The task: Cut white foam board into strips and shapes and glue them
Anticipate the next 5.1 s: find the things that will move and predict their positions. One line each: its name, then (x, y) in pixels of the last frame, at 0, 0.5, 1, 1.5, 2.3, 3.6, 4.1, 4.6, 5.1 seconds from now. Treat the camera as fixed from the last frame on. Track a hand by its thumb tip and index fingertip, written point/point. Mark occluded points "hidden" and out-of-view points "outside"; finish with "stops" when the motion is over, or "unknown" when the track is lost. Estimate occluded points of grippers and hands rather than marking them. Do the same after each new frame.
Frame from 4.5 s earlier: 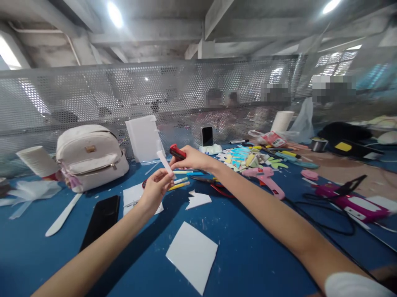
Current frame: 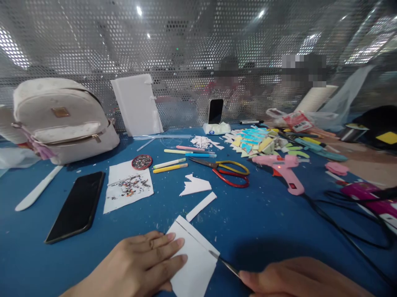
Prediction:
red utility knife: hidden hidden (302, 266) (227, 198) (186, 151) (206, 206) (194, 140) (222, 189) (229, 187)
square white foam board: (189, 262) (189, 262) (189, 262) (204, 208) (169, 244) stops
white foam strip: hidden (202, 241) (208, 240) (182, 195) (160, 150) (168, 162) (168, 162) (190, 207) (214, 202)
left hand: (170, 284)/(184, 256) outside/(187, 258) (192, 226)/(195, 226) (187, 191)/(185, 189) (161, 153)/(163, 155) (168, 165)/(168, 166) (169, 167)/(171, 165) (182, 211)/(189, 209) (208, 220)/(210, 218)

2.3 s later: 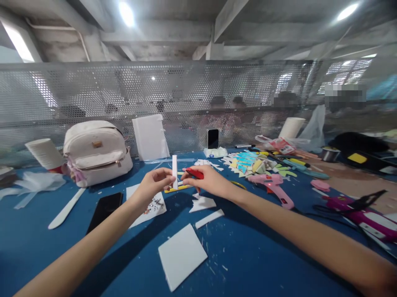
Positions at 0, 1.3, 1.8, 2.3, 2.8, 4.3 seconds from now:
red utility knife: (195, 173) (212, 218) (199, 165) (224, 204) (229, 202) (237, 217)
white foam strip: (210, 219) (210, 219) (210, 219) (210, 219) (210, 219) (222, 227)
white foam strip: (175, 172) (180, 182) (179, 183) (200, 220) (218, 216) (214, 228)
left hand: (176, 175)/(177, 177) (180, 184)/(180, 186) (180, 187)/(181, 185) (194, 223)/(199, 222) (216, 233)/(217, 231) (207, 239)/(203, 233)
right hand: (182, 185)/(183, 186) (214, 225)/(216, 223) (192, 171)/(193, 169) (226, 218)/(217, 212) (224, 212)/(221, 209) (237, 228)/(235, 223)

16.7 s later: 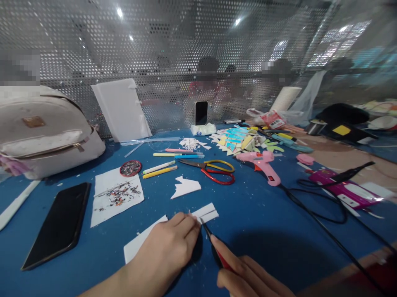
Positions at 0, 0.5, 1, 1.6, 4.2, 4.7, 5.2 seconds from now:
red utility knife: hidden hidden hidden (221, 194) (236, 190) stops
left hand: (193, 237)/(202, 230) (191, 239)/(200, 228) (192, 233)/(202, 227) (185, 229)/(200, 207) unknown

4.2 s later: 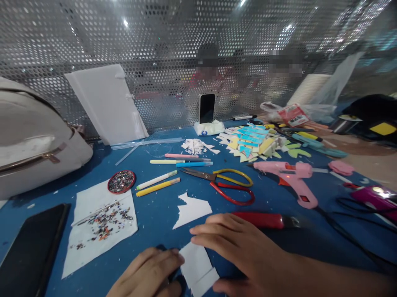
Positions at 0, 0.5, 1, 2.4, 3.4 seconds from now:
square white foam board: outside outside outside outside (209, 250)
bunch of short white foam pieces: (198, 267) (201, 276) (193, 270) outside outside
right hand: outside/(192, 243) outside/(192, 249) (206, 296)/(189, 246) outside/(147, 278) (227, 244)/(213, 201)

